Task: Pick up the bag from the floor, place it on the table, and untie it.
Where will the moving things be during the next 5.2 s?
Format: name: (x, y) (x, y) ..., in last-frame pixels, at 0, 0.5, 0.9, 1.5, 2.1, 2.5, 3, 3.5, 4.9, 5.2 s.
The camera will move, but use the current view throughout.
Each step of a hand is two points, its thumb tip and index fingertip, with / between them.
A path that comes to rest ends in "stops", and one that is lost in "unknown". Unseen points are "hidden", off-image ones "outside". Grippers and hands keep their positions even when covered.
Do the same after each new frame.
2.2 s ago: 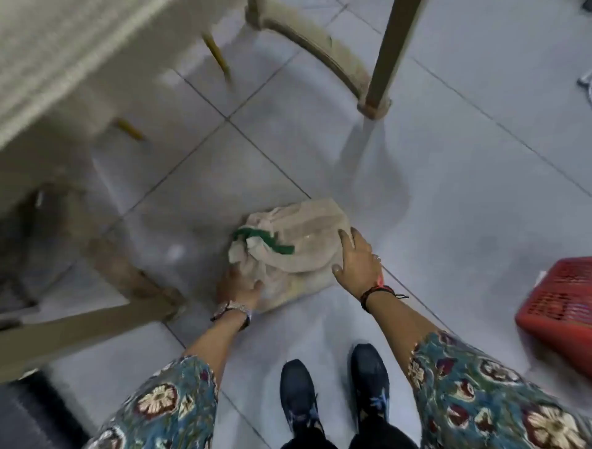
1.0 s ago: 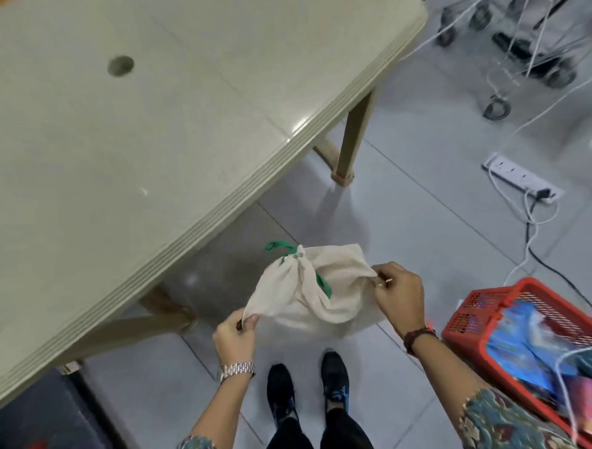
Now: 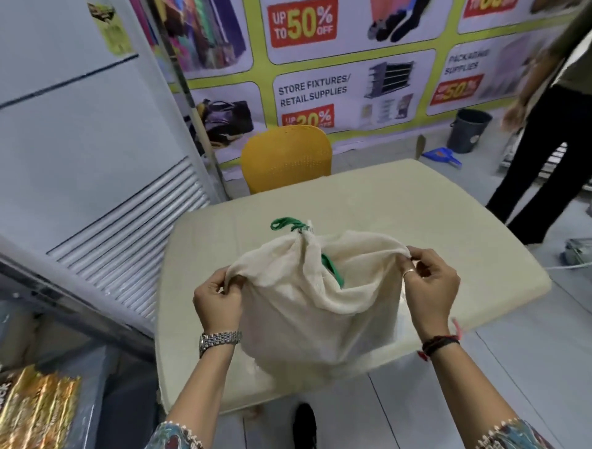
cream cloth bag with green handles: (319, 298) (288, 275) (285, 273) (291, 274) (293, 270) (291, 269) (291, 269) (291, 270) (286, 275) (284, 276)
left hand: (237, 277)/(239, 278) (226, 276)/(237, 263) (227, 280)/(235, 266) (256, 249)/(258, 245) (273, 241)/(268, 245) (257, 245)/(251, 245) (266, 238)/(255, 236) (262, 236)/(260, 235) (219, 252)/(206, 226) (231, 255)/(229, 253)
right hand: (401, 257)/(399, 257) (354, 255)/(350, 249) (308, 256)/(287, 242) (285, 248)/(284, 245) (289, 240)/(286, 233) (294, 221)/(294, 225) (289, 237)/(288, 236) (316, 218)/(318, 226) (283, 244)/(261, 236) (275, 236)/(266, 242)

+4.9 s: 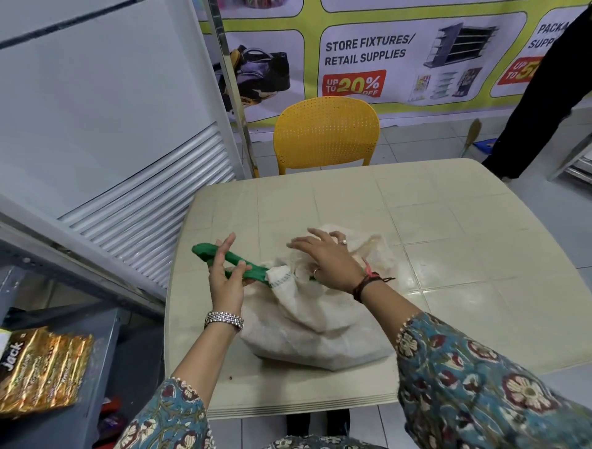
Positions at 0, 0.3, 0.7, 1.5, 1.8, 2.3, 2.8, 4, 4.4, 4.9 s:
cream cloth bag with green handles: (316, 305) (314, 306) (322, 306) (324, 294) (323, 296) (325, 293) (322, 299) (323, 295) (324, 307) (328, 307)
left hand: (242, 264)/(232, 233) (257, 272)/(254, 268) (289, 286)/(274, 286) (281, 283)/(283, 285) (336, 302)/(322, 290) (304, 294)/(300, 298) (309, 306)/(303, 305) (285, 292)/(288, 295) (255, 280)/(267, 277) (241, 323)/(249, 329)
right hand: (317, 264)/(292, 249) (309, 254)/(298, 257) (322, 224)/(312, 227) (368, 229)/(375, 217) (353, 266)/(362, 265) (402, 202)/(391, 201) (359, 274)/(368, 268) (337, 300)/(338, 297) (386, 308)/(390, 315) (402, 320)/(407, 316)

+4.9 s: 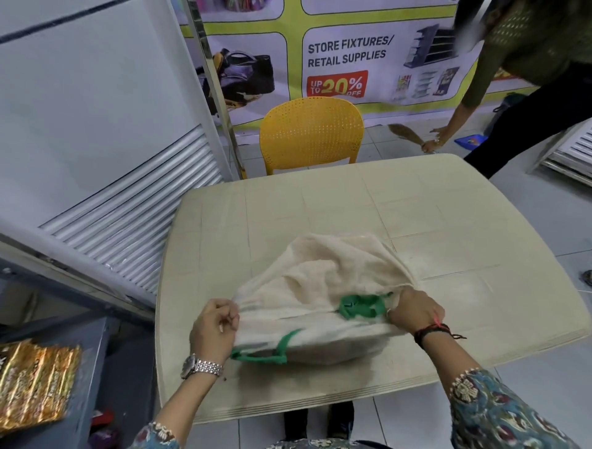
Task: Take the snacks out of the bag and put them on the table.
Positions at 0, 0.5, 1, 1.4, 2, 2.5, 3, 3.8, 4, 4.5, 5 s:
cream cloth bag with green handles: (319, 301) (314, 298) (323, 295) (321, 295) (319, 299) (325, 301) (328, 296) (317, 297) (319, 289) (313, 287) (313, 296)
gold Krack Jack biscuit pack: (326, 281) (326, 281) (326, 281) (343, 256) (350, 276) (461, 221) (452, 286) (437, 273) stops
gold Krack Jack biscuit pack: hidden hidden hidden hidden hidden (356, 283) (356, 283) (334, 280) (326, 273) (328, 276) (331, 281)
left hand: (233, 321)/(241, 327) (232, 316)/(233, 280) (299, 284)/(305, 283) (293, 292)/(283, 280) (271, 253)/(262, 266) (286, 278)/(273, 274) (278, 271)/(270, 279) (285, 273)/(278, 240) (283, 256)/(280, 224) (276, 269)/(268, 229) (275, 272)/(267, 233)
right hand: (391, 310)/(396, 306) (381, 258)/(377, 248) (365, 242)/(369, 239) (341, 257)/(343, 243) (361, 297)/(352, 272) (487, 228)/(478, 236) (470, 294)/(461, 311) (335, 286)/(322, 275) (329, 268)/(325, 258) (318, 253)/(320, 244) (334, 271)/(332, 255)

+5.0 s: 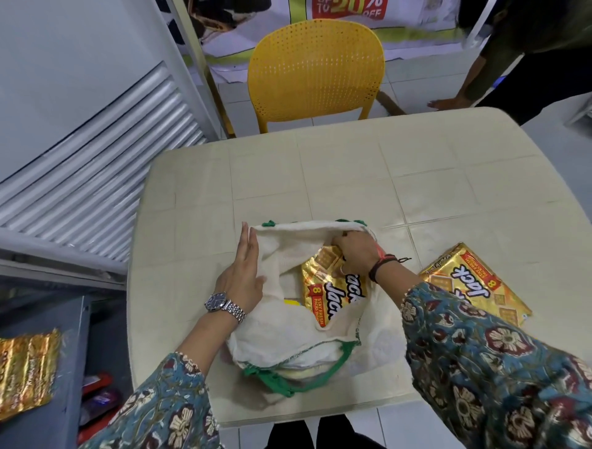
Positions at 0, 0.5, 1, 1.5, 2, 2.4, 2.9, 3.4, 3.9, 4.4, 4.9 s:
cream cloth bag with green handles: (310, 310) (318, 325) (309, 326) (306, 323) (316, 327) (326, 353) (310, 325) (298, 323) (303, 338) (298, 357) (294, 366)
gold Krack Jack biscuit pack: (333, 285) (335, 299) (333, 298) (332, 300) (341, 311) (335, 305) (331, 171) (326, 190) (322, 197) stops
yellow Marie biscuit pack: (292, 302) (292, 302) (292, 302) (292, 302) (292, 302) (292, 302) (292, 302) (292, 302) (294, 319) (283, 332) (292, 331)
left hand: (263, 277)/(252, 227) (265, 284)/(258, 231) (276, 289)/(272, 234) (270, 284)/(260, 238) (240, 288)/(264, 241) (251, 289)/(262, 246) (237, 308)/(250, 264) (253, 320)/(274, 300) (278, 328)/(245, 287) (261, 352)/(231, 294) (262, 355)/(231, 298)
right hand: (337, 270)/(336, 248) (348, 304)/(347, 272) (334, 299)/(339, 256) (320, 302)/(330, 265) (331, 316)/(331, 280) (375, 312)/(358, 253) (362, 156)/(368, 162) (340, 187)/(344, 196) (298, 308)/(299, 310) (287, 350)/(286, 315) (297, 342)/(310, 309)

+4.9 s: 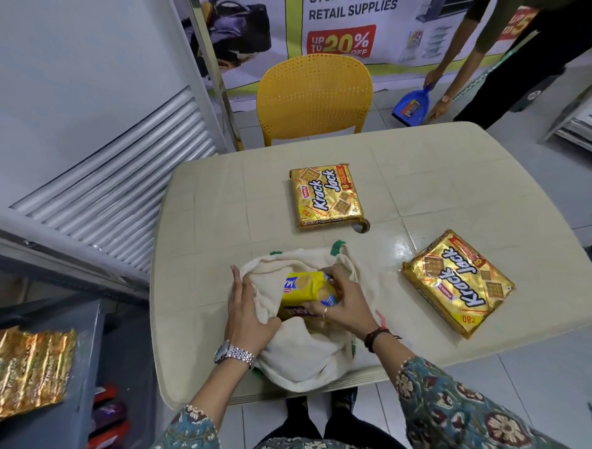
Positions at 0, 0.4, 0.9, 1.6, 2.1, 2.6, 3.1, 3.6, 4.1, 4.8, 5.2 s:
cream cloth bag with green handles: (310, 326) (328, 308) (320, 307) (308, 316) (302, 320) (303, 307) (301, 299) (281, 297) (293, 306) (298, 317) (293, 317)
yellow Marie biscuit pack: (308, 290) (394, 246) (401, 228) (396, 235) stops
purple Hide & Seek biscuit pack: hidden hidden hidden hidden (280, 304) (294, 282) (287, 227) (274, 217) (289, 228) stops
yellow Marie biscuit pack: hidden hidden hidden hidden hidden hidden hidden (264, 296) (272, 313) (291, 298) (282, 218)
left hand: (281, 317)/(252, 270) (286, 301)/(255, 260) (284, 304)/(256, 264) (270, 306)/(245, 260) (254, 309)/(227, 268) (260, 292)/(230, 257) (240, 287)/(219, 263) (247, 299)/(223, 260) (250, 309)/(226, 266) (242, 312)/(212, 275) (237, 325)/(213, 283)
right hand: (312, 303)/(322, 276) (423, 241)/(431, 254) (407, 236)/(393, 235) (301, 322)/(287, 317) (289, 328)/(296, 328) (308, 299)/(308, 276) (320, 232)/(307, 211) (292, 230)/(294, 217) (272, 325)/(271, 302) (315, 315)/(303, 286) (286, 213)/(290, 211)

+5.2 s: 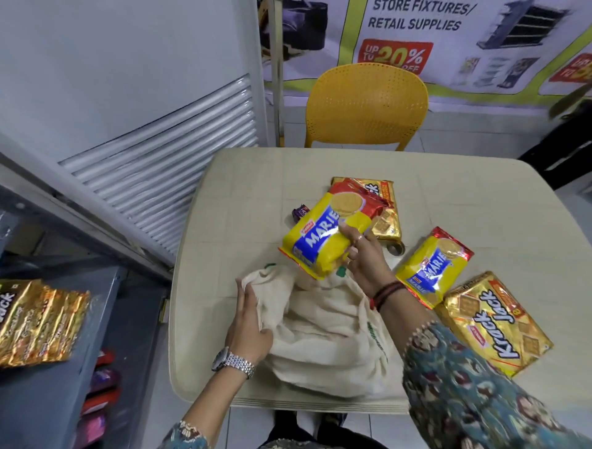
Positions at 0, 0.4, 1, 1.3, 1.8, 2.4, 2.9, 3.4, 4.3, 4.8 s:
cream cloth bag with green handles: (322, 331) (293, 333) (318, 328) (343, 328) (346, 334) (328, 331) (315, 337) (311, 334) (329, 306) (329, 286)
yellow Marie biscuit pack: (331, 228) (276, 221) stops
purple Hide & Seek biscuit pack: hidden hidden hidden hidden hidden (494, 332) (435, 289) (458, 324) stops
left hand: (264, 327)/(247, 279) (263, 340)/(240, 292) (273, 329)/(258, 277) (294, 324)/(284, 271) (302, 329)/(287, 276) (261, 323)/(257, 277) (233, 332)/(243, 296) (255, 305)/(259, 291) (225, 212)/(236, 214) (240, 327)/(238, 311)
right hand: (336, 224)/(338, 221) (275, 220)/(282, 223) (319, 278)/(318, 290) (318, 367)/(319, 374) (353, 371)/(352, 369) (378, 323)/(390, 301) (420, 289)/(417, 296) (384, 322)/(392, 334) (439, 243)/(428, 246) (412, 350)/(414, 340)

